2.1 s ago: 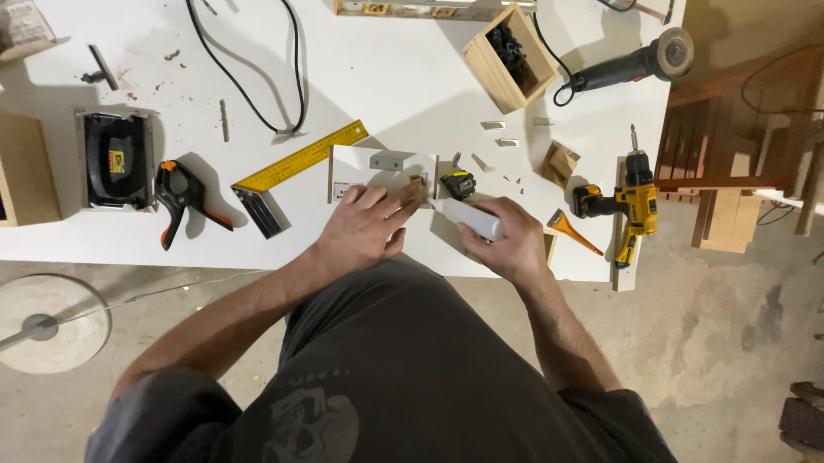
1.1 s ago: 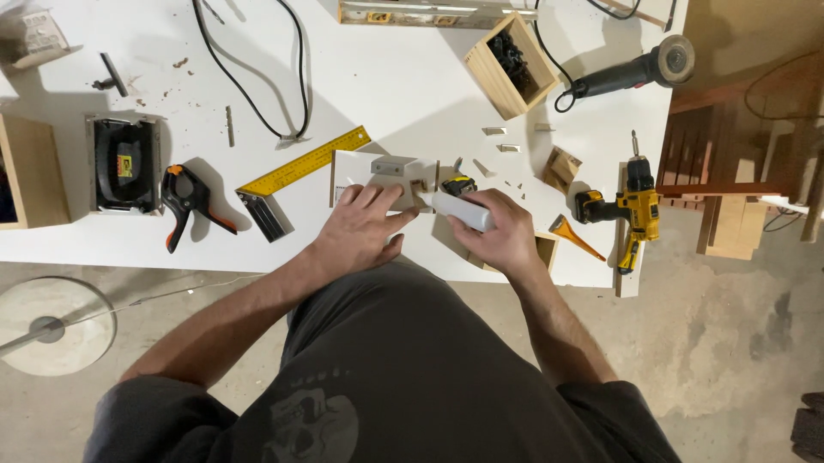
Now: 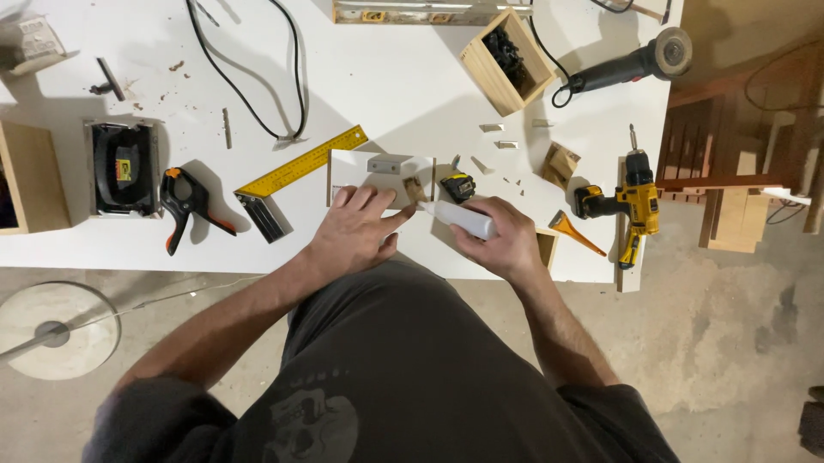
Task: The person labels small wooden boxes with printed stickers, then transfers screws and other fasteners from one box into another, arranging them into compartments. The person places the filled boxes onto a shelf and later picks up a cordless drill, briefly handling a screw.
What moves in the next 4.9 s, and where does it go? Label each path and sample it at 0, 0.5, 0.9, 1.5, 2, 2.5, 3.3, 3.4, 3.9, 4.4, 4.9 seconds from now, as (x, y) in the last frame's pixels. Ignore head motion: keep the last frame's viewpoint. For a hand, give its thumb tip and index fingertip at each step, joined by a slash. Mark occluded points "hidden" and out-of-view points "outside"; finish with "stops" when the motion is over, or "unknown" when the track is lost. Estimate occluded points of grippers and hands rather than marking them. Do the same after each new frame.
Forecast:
white plastic glue bottle: (461, 219) (487, 212) (462, 219) (439, 170) stops
small printed label: (415, 190) (415, 191) (409, 191) (420, 207) (426, 199) stops
left hand: (395, 236)/(411, 213) (397, 226)/(410, 212) (401, 210)/(396, 214) (414, 216)/(419, 216) (407, 201)/(403, 200) (408, 204)/(406, 201) (410, 231)/(414, 222) (412, 231)/(416, 217) (417, 234)/(418, 209) stops
right hand: (454, 225)/(465, 206) (477, 222)/(488, 204) (446, 228)/(462, 213) (427, 176)/(444, 163) (454, 210)/(455, 213) (446, 206)/(450, 209) (434, 192)/(433, 191) (434, 192)/(433, 191) (432, 193)/(434, 190) (424, 192)/(440, 183) (452, 191)/(450, 194)

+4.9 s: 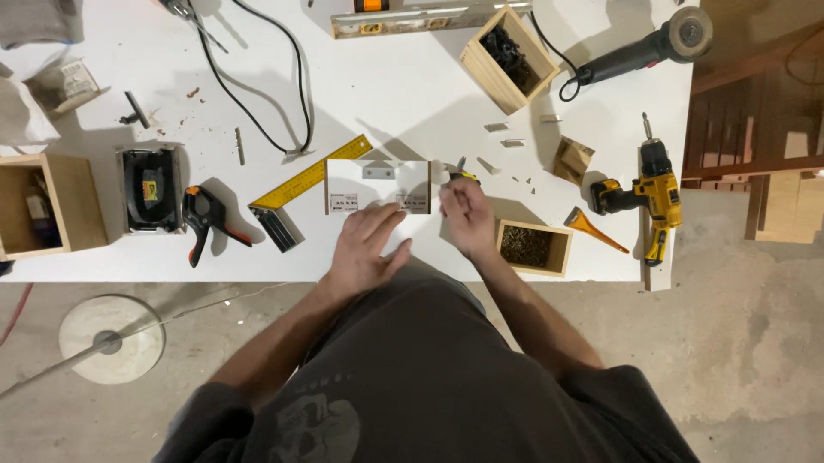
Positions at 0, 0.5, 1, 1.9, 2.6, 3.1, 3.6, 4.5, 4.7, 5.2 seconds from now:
left hand: (410, 240)/(406, 216) (343, 186)/(327, 150) (349, 183)/(335, 151) (392, 218)/(391, 202) (406, 225)/(409, 207) (399, 230)/(403, 212) (369, 192)/(375, 187) (364, 204)/(369, 184) (364, 203)/(371, 184) (359, 197)/(323, 161)
right hand: (447, 192)/(446, 195) (431, 219)/(420, 209) (423, 218)/(415, 212) (435, 215)/(418, 210) (421, 206)/(420, 202) (431, 217)/(425, 211) (408, 219)/(401, 212) (397, 225)/(400, 213) (400, 226)/(399, 215) (455, 201)/(457, 216)

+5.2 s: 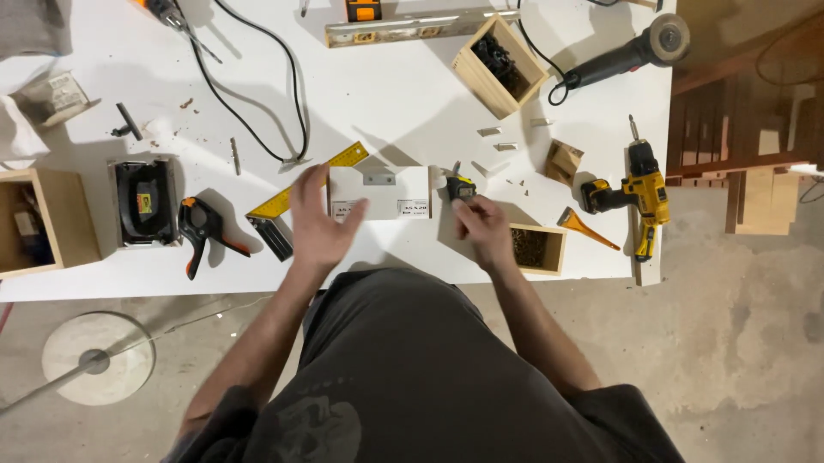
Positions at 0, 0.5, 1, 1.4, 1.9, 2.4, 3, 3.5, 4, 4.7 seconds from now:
left hand: (362, 202)/(326, 167) (401, 207)/(354, 145) (401, 210)/(349, 146) (398, 213)/(349, 148) (358, 192)/(326, 145) (340, 190)/(331, 154) (344, 267)/(332, 234) (266, 219)/(256, 217) (463, 295)/(476, 259) (439, 277)/(436, 274)
right hand: (455, 203)/(457, 217) (424, 200)/(434, 206) (423, 208)/(435, 202) (439, 191)/(437, 202) (425, 227)/(420, 219) (403, 225)/(400, 207) (394, 249)/(378, 258) (402, 270)/(407, 274) (523, 283)/(434, 275) (545, 171)/(562, 148)

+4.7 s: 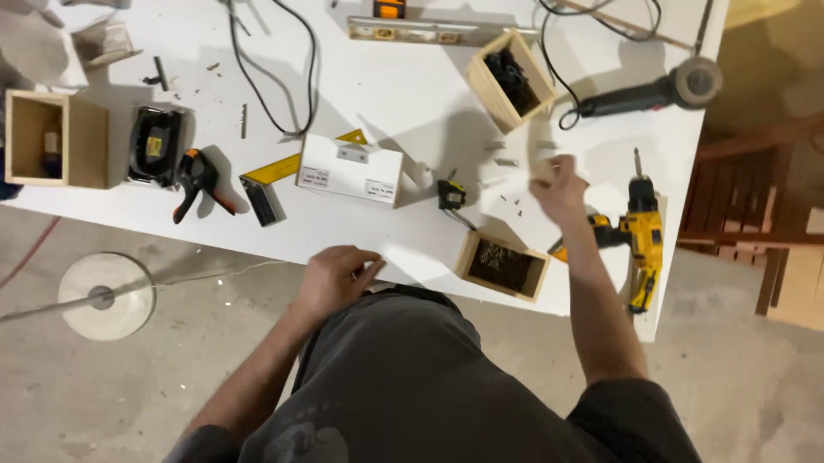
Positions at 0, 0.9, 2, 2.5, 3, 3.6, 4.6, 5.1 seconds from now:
small wooden block: (551, 170) (392, 181) (378, 181) hidden hidden (360, 177) hidden hidden
left hand: (383, 263)/(381, 259) (318, 193)/(307, 125) (322, 195)/(315, 134) stops
right hand: (530, 190)/(552, 169) (390, 180)/(403, 181) (374, 175)/(393, 173) (361, 175)/(378, 171) (369, 182)/(385, 181) (361, 172)/(374, 170) (299, 168)/(316, 171) (294, 164)/(308, 167)

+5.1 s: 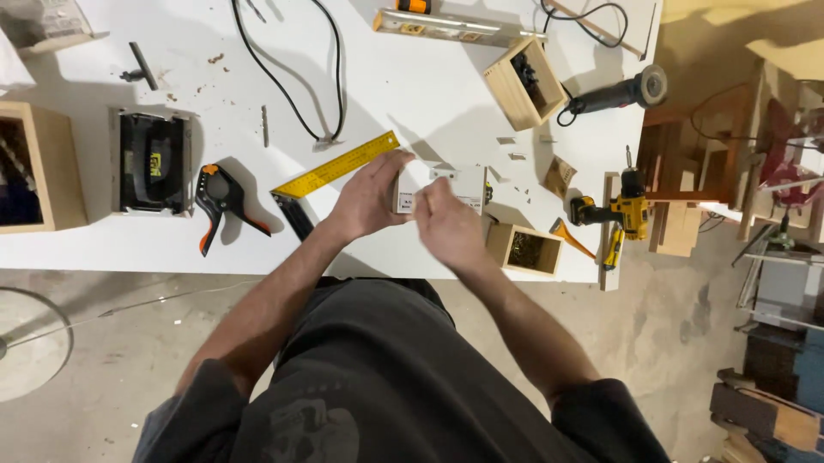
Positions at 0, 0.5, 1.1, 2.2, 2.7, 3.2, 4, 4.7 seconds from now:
white-fronted wooden box with two compartments: (440, 189) (442, 191) (439, 190) (440, 192) (474, 202) (501, 217) (426, 237) (417, 234)
small wooden block: hidden hidden (487, 206) (546, 217) (523, 196) stops
left hand: (411, 221)/(413, 158) (411, 218)/(416, 163) (414, 221)/(412, 158) (457, 192)/(436, 156) (492, 223)/(473, 183) (509, 246)/(490, 202) (436, 257)/(427, 224) (435, 255)/(419, 234)
right hand: (418, 198)/(424, 199) (398, 192)/(411, 193) (488, 203)/(497, 196) (544, 224)/(552, 217) (531, 200)/(529, 197) (529, 217)/(536, 205) (480, 245)/(485, 215) (438, 238)/(447, 223)

